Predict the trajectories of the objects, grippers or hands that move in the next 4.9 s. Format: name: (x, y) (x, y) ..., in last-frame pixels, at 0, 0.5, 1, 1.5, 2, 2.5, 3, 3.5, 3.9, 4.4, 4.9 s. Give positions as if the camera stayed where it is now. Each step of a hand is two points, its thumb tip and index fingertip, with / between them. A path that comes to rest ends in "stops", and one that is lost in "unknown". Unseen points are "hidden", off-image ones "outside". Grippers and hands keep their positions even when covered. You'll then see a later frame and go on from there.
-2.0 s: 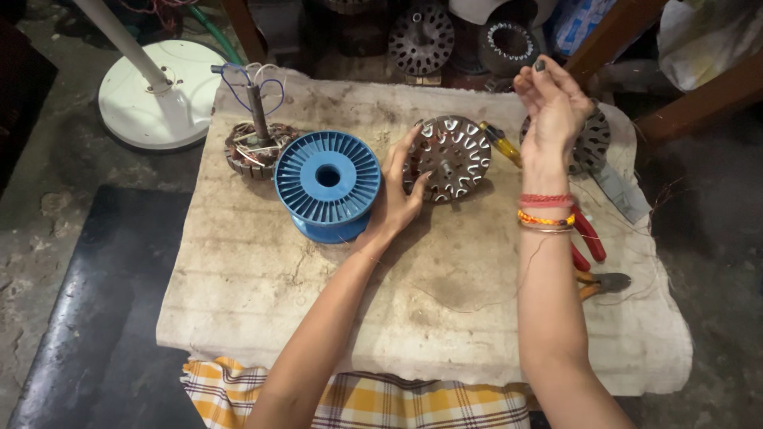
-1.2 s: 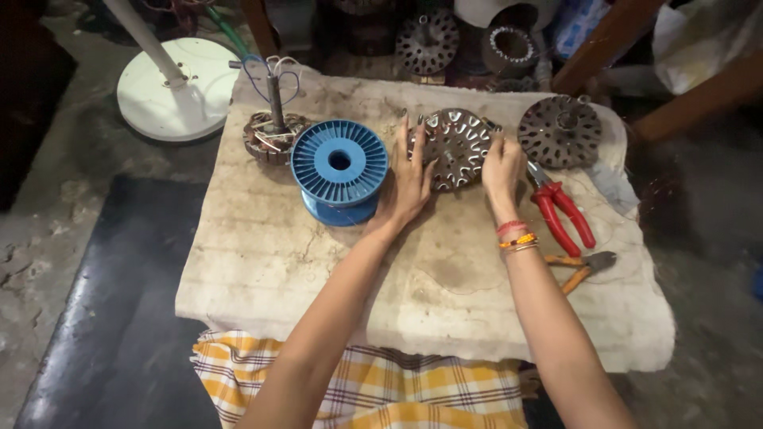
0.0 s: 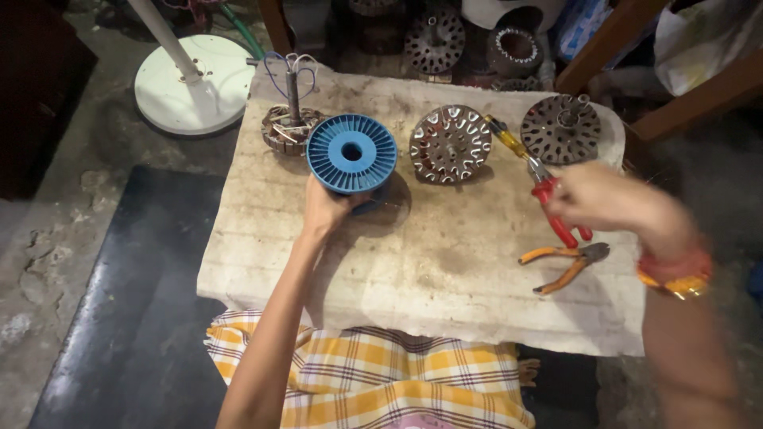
blue spool of copper wire: (352, 160) (356, 170) (346, 141) (406, 191) (351, 142) (401, 181) (355, 151) (404, 192) (360, 153) (390, 174) (381, 174)
left hand: (372, 191)/(351, 157) (374, 202)/(354, 165) (354, 149)/(355, 136) (394, 202)/(390, 171) (368, 153)/(346, 133) (380, 187)/(394, 174) (359, 154)/(356, 142) (392, 204)/(387, 178) (351, 168)/(364, 155) (401, 195)/(380, 161) (398, 194)/(370, 165)
right hand: (548, 207)/(562, 208) (440, 208)/(430, 210) (416, 183)/(421, 157) (460, 143)/(482, 107) (423, 212)/(439, 192) (455, 164)/(476, 145) (415, 214)/(427, 199) (446, 160)/(469, 151) (415, 203)/(423, 190) (431, 200)/(442, 176) (468, 152)/(486, 133)

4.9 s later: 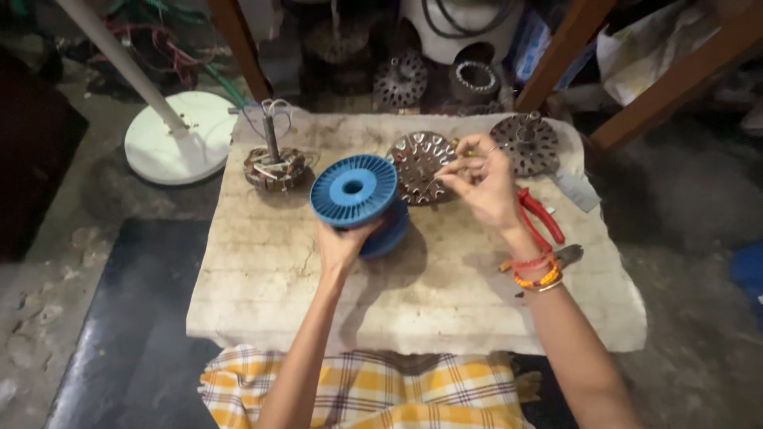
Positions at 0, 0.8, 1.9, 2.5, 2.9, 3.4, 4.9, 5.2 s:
blue spool of copper wire: (359, 203) (308, 193) (371, 214) (339, 174) (341, 172) (347, 182) (352, 181) (358, 183)
left hand: (381, 221)/(351, 196) (297, 190)/(314, 180) (352, 213)/(359, 203) (327, 180)/(346, 166) (331, 184)/(343, 169) (317, 188)/(356, 169) (346, 189)/(362, 170) (382, 208)/(362, 190)
right hand: (440, 176)/(454, 156) (500, 203)/(507, 182) (484, 163)/(502, 152) (417, 221)/(423, 216) (433, 211)/(448, 174) (403, 232)/(422, 162) (399, 233)/(420, 199) (410, 231)/(428, 207)

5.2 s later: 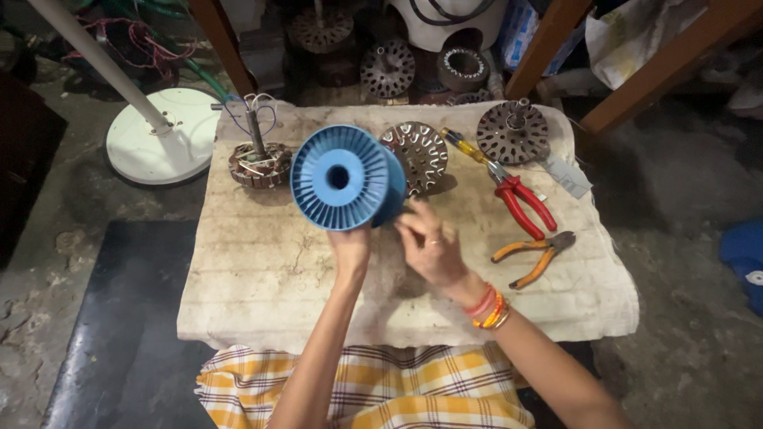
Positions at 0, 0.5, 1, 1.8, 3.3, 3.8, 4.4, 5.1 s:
blue spool of copper wire: (346, 178) (381, 203) (345, 176) (350, 171) (364, 199) (329, 180) (351, 187) (382, 213)
left hand: (371, 203)/(350, 185) (376, 215)/(368, 192) (344, 188)/(347, 174) (342, 187)/(348, 166) (333, 207)/(365, 194) (329, 190)/(339, 174) (361, 210)/(331, 190) (380, 235)/(369, 205)
right hand: (401, 225)/(417, 201) (429, 179)/(450, 131) (398, 218)/(409, 193) (382, 216)/(416, 152) (412, 197)/(415, 156) (387, 239)/(409, 185) (426, 226)/(436, 163) (422, 178)/(436, 143)

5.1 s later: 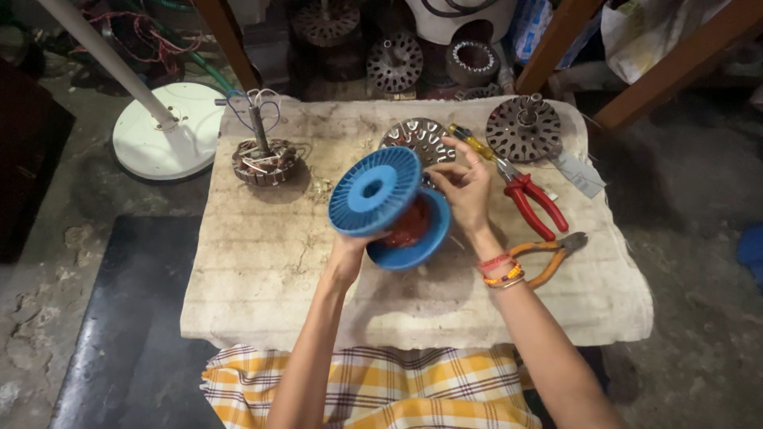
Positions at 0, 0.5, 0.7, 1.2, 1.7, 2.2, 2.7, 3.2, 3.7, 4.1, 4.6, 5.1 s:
blue spool of copper wire: (389, 209) (342, 181) (331, 168) (354, 194) (359, 199) (301, 181) (335, 182) stops
left hand: (386, 231)/(376, 200) (324, 197)/(350, 175) (332, 185)/(327, 165) (369, 211)/(343, 190) (328, 202)/(354, 192) (305, 193)/(300, 178) (343, 203)/(318, 182) (392, 262)/(374, 242) (436, 210)/(390, 168) (424, 182)/(377, 145) (414, 181)/(384, 142) (411, 181)/(381, 143)
right hand: (429, 172)/(444, 136) (404, 218)/(412, 175) (389, 235)/(406, 187) (426, 197)/(437, 148) (423, 185)/(430, 153) (401, 234)/(399, 190) (436, 171)/(416, 154) (439, 123)/(464, 81) (428, 125)/(437, 78) (432, 119)/(443, 73) (437, 112)/(442, 65) (419, 102)/(427, 61)

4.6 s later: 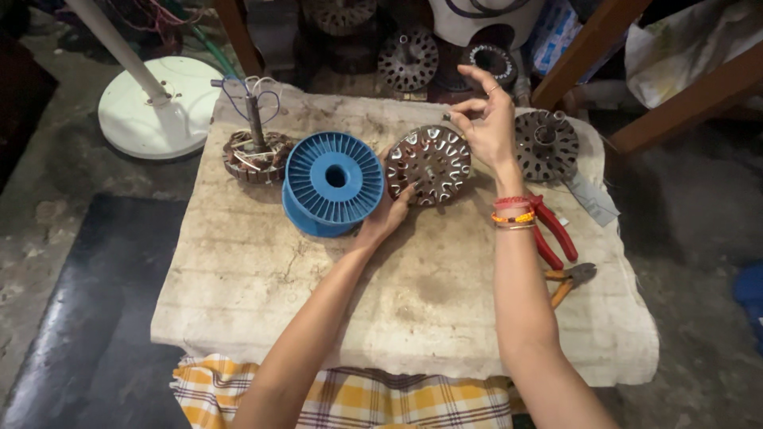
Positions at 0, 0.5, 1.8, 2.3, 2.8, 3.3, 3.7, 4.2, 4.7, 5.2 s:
right hand: (449, 116)/(460, 67) (431, 104)/(444, 61) (448, 125)/(440, 88) (444, 109)/(434, 82) (451, 98)/(454, 75) (417, 109)/(413, 82) (430, 98)/(432, 74) (422, 116)/(418, 85) (446, 98)/(439, 72) (447, 106)/(455, 65)

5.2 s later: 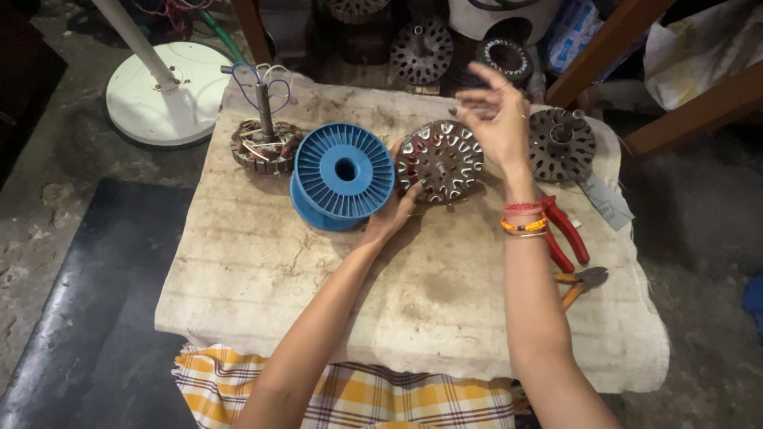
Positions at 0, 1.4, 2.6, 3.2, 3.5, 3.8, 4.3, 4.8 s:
left hand: (425, 185)/(401, 136) (425, 188)/(403, 139) (427, 189)/(402, 138) (426, 188)/(403, 137) (422, 173)/(403, 133) (418, 153)/(412, 120) (411, 156)/(406, 126) (407, 162)/(401, 129)
right hand: (459, 106)/(469, 65) (449, 111)/(450, 83) (454, 101)/(449, 92) (441, 100)/(440, 89) (432, 119)/(429, 106) (435, 119)/(437, 112) (447, 123)/(443, 113) (485, 111)/(480, 104)

